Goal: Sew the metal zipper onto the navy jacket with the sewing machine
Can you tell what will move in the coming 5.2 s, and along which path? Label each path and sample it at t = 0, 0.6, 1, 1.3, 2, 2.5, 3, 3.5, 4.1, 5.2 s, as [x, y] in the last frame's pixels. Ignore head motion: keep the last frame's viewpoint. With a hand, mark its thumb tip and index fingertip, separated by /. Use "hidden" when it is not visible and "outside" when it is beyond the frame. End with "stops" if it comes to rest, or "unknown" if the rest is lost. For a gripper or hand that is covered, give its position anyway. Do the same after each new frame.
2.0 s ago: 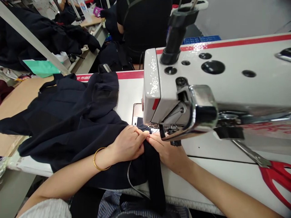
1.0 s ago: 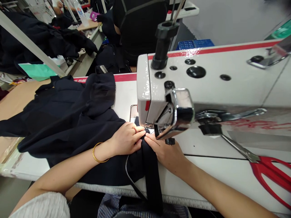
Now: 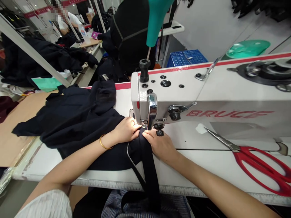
navy jacket: [86, 121] [83, 125] [83, 124] [82, 123] [86, 134] [91, 134] [95, 129] [95, 130] [93, 126] [90, 124]
metal zipper with dark fabric strip: [145, 163] [137, 168] [138, 174] [137, 173] [153, 181] [151, 173] [149, 167] [148, 169] [141, 159] [143, 161]
left hand: [140, 132]/[138, 129] [137, 143]/[137, 143] [146, 138]/[137, 142] [137, 141]/[134, 145] [133, 151]/[132, 151] [140, 140]/[140, 137] [140, 143]/[140, 139] [139, 141]/[144, 136] [134, 133]/[140, 132] [139, 135]/[141, 135]
right hand: [151, 136]/[146, 137] [140, 158]/[137, 155] [130, 167]/[128, 162] [128, 165]/[122, 160] [147, 194]/[149, 204] [152, 142]/[146, 141] [153, 143]/[147, 144] [151, 147]/[145, 148] [148, 144]/[148, 145] [148, 144]/[143, 145]

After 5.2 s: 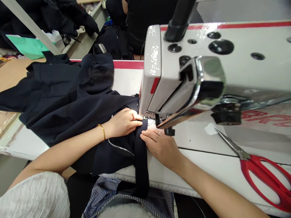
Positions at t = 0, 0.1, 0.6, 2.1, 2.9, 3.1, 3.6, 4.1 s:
navy jacket: [80, 106] [78, 106] [66, 106] [55, 117] [67, 115] [67, 115] [67, 115] [74, 108]
metal zipper with dark fabric strip: [139, 155] [139, 154] [140, 152] [122, 171] [128, 165] [128, 165] [134, 161] [139, 157]
left hand: [138, 126]/[140, 126] [138, 124]/[140, 124] [137, 116]/[140, 115] [117, 116]/[118, 118] [128, 124]/[132, 124] [132, 122]/[135, 122] [133, 128]/[137, 122] [139, 121]/[135, 120]
right hand: [147, 137]/[141, 137] [147, 136]/[141, 136] [147, 136]/[142, 127] outside/[104, 210] [144, 141]/[130, 134] [136, 136]/[129, 132] [144, 135]/[138, 134] [151, 131]/[144, 132]

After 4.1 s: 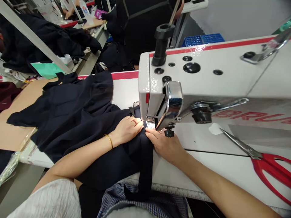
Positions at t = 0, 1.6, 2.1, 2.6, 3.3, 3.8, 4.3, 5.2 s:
navy jacket: [86, 118] [61, 151] [36, 162] [70, 134] [86, 123] [63, 147] [47, 156] [61, 166]
metal zipper with dark fabric strip: [145, 160] [141, 163] [144, 195] [113, 207] outside hidden hidden [149, 180]
right hand: [156, 135]/[149, 136] [135, 189]/[132, 177] [124, 212]/[130, 178] [122, 209]/[94, 201] [91, 211]/[57, 210] unknown

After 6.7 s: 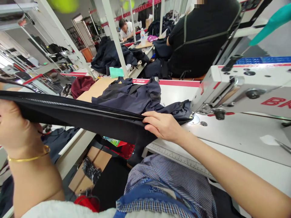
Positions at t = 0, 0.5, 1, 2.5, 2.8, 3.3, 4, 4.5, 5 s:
navy jacket: [130, 109] [131, 108] [149, 120] [151, 110] [152, 108] [152, 110] [152, 116] [152, 112] [151, 109]
metal zipper with dark fabric strip: [95, 111] [81, 107] [150, 155] [169, 163] [172, 155] [172, 154] [188, 159] [192, 145] [193, 133]
right hand: [146, 126]/[143, 122] [148, 119]/[152, 124] [182, 182]/[170, 176] [190, 183]/[185, 180] [194, 173]/[187, 170] [195, 168]/[188, 164] [199, 161]/[191, 157] [197, 160]/[189, 157] [197, 142]/[190, 142]

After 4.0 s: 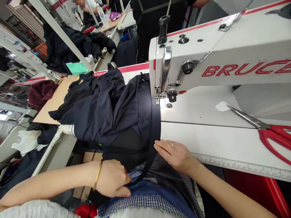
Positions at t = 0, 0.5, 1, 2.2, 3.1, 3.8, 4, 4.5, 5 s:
navy jacket: [111, 115] [113, 110] [112, 105] [112, 111] [111, 105] [113, 100] [112, 100] [112, 98] [110, 101]
metal zipper with dark fabric strip: [153, 148] [156, 133] [156, 120] [164, 153] [160, 134] [157, 129] [157, 128] [159, 126] [159, 131]
left hand: [133, 187]/[128, 176] [154, 123]/[157, 112] [154, 110]/[156, 101] [138, 137]/[136, 123] [153, 137]/[157, 122] [151, 120]/[150, 116] [155, 120]/[157, 111] [154, 112]/[156, 107] [152, 105]/[155, 104]
right hand: [161, 149]/[155, 146] [161, 147]/[154, 146] [160, 129]/[155, 130] [159, 166]/[155, 161] [162, 126]/[157, 124] [160, 126]/[155, 126] [160, 126]/[155, 126] [161, 116]/[156, 118] [164, 113]/[156, 113]

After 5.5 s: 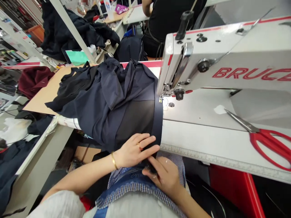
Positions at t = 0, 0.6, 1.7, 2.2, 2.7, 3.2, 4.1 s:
navy jacket: [114, 100] [118, 103] [116, 107] [115, 103] [118, 100] [117, 98] [117, 95]
metal zipper with dark fabric strip: [157, 130] [149, 131] [153, 142] [157, 136] [156, 133] [157, 130] [159, 130]
left hand: [148, 151]/[156, 147] [140, 152]/[141, 150] [141, 172]/[148, 169] [145, 136]/[145, 120] [149, 119]/[152, 109] [158, 121]/[160, 108] [161, 120]/[163, 108]
right hand: [146, 171]/[147, 158] [141, 151]/[138, 147] [159, 175]/[151, 174] [162, 169]/[153, 167] [161, 168]/[151, 165] [158, 163]/[150, 162] [162, 149]/[155, 147]

